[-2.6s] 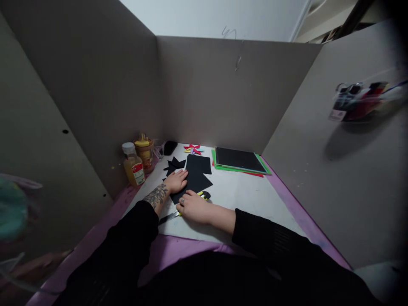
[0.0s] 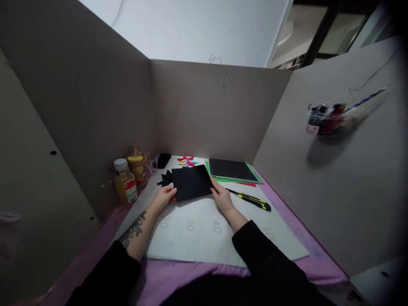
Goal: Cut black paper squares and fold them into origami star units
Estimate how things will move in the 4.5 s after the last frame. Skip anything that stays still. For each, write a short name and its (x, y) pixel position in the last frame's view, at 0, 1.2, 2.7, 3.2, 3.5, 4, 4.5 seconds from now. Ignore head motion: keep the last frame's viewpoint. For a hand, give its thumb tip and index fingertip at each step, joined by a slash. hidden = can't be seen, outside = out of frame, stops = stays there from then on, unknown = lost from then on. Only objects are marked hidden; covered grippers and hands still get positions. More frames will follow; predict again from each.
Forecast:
black paper sheet: (192, 183) (185, 176) (174, 185) (162, 172) (162, 172) (175, 178) (194, 180)
black paper square: hidden hidden (192, 175) (201, 172) (206, 170) (217, 165) (199, 179)
left hand: (179, 189)/(175, 195) (170, 185)/(167, 191) (164, 187)/(159, 177) (158, 181)/(159, 171) (159, 182)/(160, 172) (167, 183)/(166, 176) (183, 185)/(184, 180)
right hand: (213, 189)/(210, 178) (234, 179)/(233, 179) (191, 178)/(196, 173) unknown

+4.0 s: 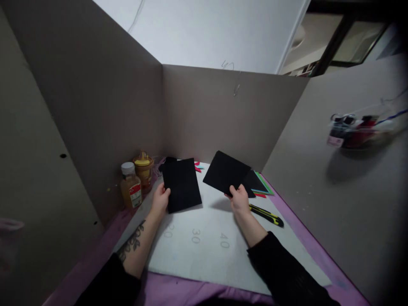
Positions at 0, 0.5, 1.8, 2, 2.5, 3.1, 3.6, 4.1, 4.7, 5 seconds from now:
black paper sheet: (182, 184) (201, 188) (207, 188) (207, 188) (208, 190) (207, 191) (206, 192) (202, 187) (202, 186) (196, 197)
black paper square: (226, 173) (206, 187) (207, 193) (207, 194) (207, 196) (207, 197) (205, 197) (202, 192) (202, 191) (196, 203)
left hand: (173, 189)/(172, 181) (190, 192)/(191, 187) (196, 199)/(198, 194) (195, 198)/(198, 194) (195, 191)/(195, 188) (194, 189)/(194, 190) (194, 189)/(195, 191) (191, 189)/(192, 190) (191, 194)/(193, 190) (185, 188)/(185, 185)
right hand: (226, 186)/(228, 184) (215, 198)/(217, 191) (215, 199)/(215, 195) (215, 199)/(215, 195) (215, 201)/(214, 196) (222, 189)/(223, 189) (222, 188)/(221, 185) (211, 198)/(211, 193) (210, 199)/(209, 192) (206, 207)/(204, 201)

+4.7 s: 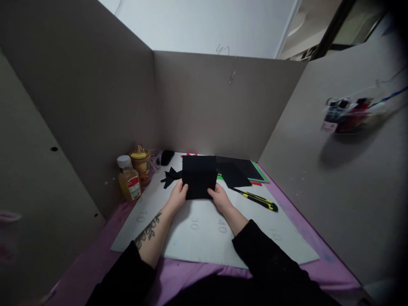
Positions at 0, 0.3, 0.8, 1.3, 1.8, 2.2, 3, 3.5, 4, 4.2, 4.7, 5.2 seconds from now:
black paper sheet: (199, 176) (193, 187) (202, 200) (205, 204) (207, 212) (213, 209) (199, 204) (204, 215) (203, 221) (197, 214) (199, 209) (200, 169)
black paper square: (199, 181) (194, 192) (202, 205) (205, 211) (207, 216) (214, 213) (199, 206) (204, 217) (203, 222) (197, 215) (199, 210) hidden
left hand: (189, 184)/(190, 180) (182, 178)/(183, 175) (193, 186)/(193, 185) (195, 192)/(196, 189) (193, 192)/(194, 191) (189, 186)/(192, 188) (196, 191)/(195, 192) (199, 200)/(199, 200) (199, 196)/(195, 200) (194, 190)/(190, 195) (193, 186)/(189, 192) (190, 182)/(188, 177)
right hand: (207, 189)/(206, 182) (204, 195)/(202, 190) (211, 186)/(210, 185) (211, 190)/(210, 186) (212, 191)/(209, 188) (224, 180)/(214, 187) (213, 191)/(208, 185) (200, 186)/(201, 188) (197, 189)/(197, 191) (198, 191)/(199, 194) (218, 189)/(215, 181) (211, 175)/(213, 171)

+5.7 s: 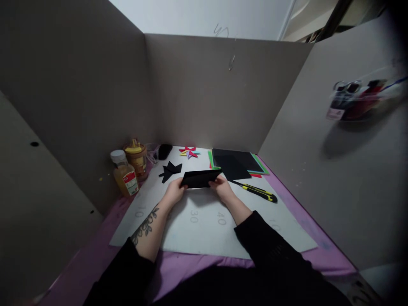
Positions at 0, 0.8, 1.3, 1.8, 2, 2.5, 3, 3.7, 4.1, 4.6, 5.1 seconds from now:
black paper sheet: (200, 178) (198, 176) (198, 176) (199, 178) (199, 178) (199, 174) (192, 163) (189, 161) (191, 163) (202, 160) (196, 162)
left hand: (185, 187)/(188, 184) (188, 185)/(189, 178) (186, 183)/(187, 179) (187, 187)/(188, 176) (187, 187)/(188, 175) (192, 185)/(190, 183) (191, 180)/(186, 179) (189, 178)/(184, 177) (190, 180)/(185, 179) (180, 174)/(176, 174) (187, 175)/(186, 182)
right hand: (209, 182)/(209, 177) (208, 184)/(207, 179) (208, 184)/(207, 178) (208, 185)/(206, 179) (208, 185)/(207, 178) (209, 182)/(209, 181) (201, 180)/(202, 176) (209, 171)/(213, 177) (208, 175)/(207, 174) (206, 175)/(209, 179) (196, 180)/(199, 184)

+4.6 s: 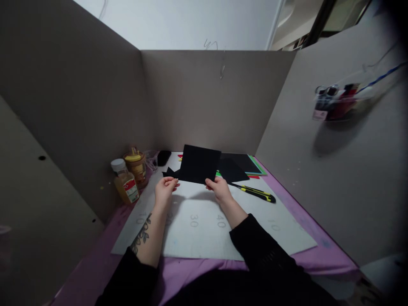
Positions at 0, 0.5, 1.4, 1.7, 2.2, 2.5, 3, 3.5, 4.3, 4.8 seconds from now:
black paper sheet: (200, 165) (194, 167) (191, 180) (190, 174) (188, 177) (195, 182) (194, 183) (197, 176) (193, 167) (198, 169)
left hand: (179, 180)/(175, 180) (185, 180)/(185, 186) (188, 188)/(187, 182) (189, 183)/(187, 178) (187, 185)/(184, 180) (187, 189)/(185, 181) (189, 191)/(189, 185) (192, 191)/(190, 193) (194, 185)/(191, 186) (192, 187)/(189, 188)
right hand: (204, 179)/(207, 183) (194, 184)/(197, 188) (203, 189)/(209, 192) (196, 186)/(197, 184) (213, 175)/(214, 177) (204, 187)/(203, 181) (205, 188)/(202, 181) (208, 181)/(209, 180) (215, 174)/(219, 179) (206, 180)/(210, 183)

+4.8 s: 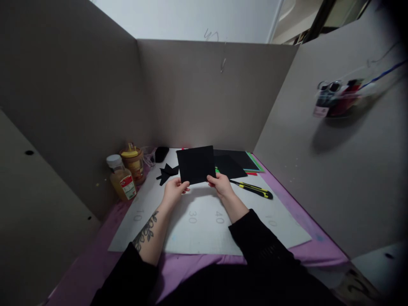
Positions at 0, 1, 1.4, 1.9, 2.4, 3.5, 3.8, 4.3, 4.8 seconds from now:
yellow and black utility knife: (253, 189) (253, 189) (253, 189) (247, 187) (226, 182) (230, 189) stops
black paper sheet: (196, 165) (190, 166) (185, 168) (189, 180) (194, 183) stops
left hand: (190, 183)/(188, 184) (192, 183)/(189, 183) (186, 183)/(182, 184) (187, 189)/(182, 185) (194, 195)/(195, 184) (196, 192)/(199, 186) unknown
right hand: (205, 176)/(209, 180) (196, 180)/(202, 185) (226, 167)/(228, 172) (240, 188)/(239, 183) (221, 183)/(219, 179) (225, 191)/(221, 190) stops

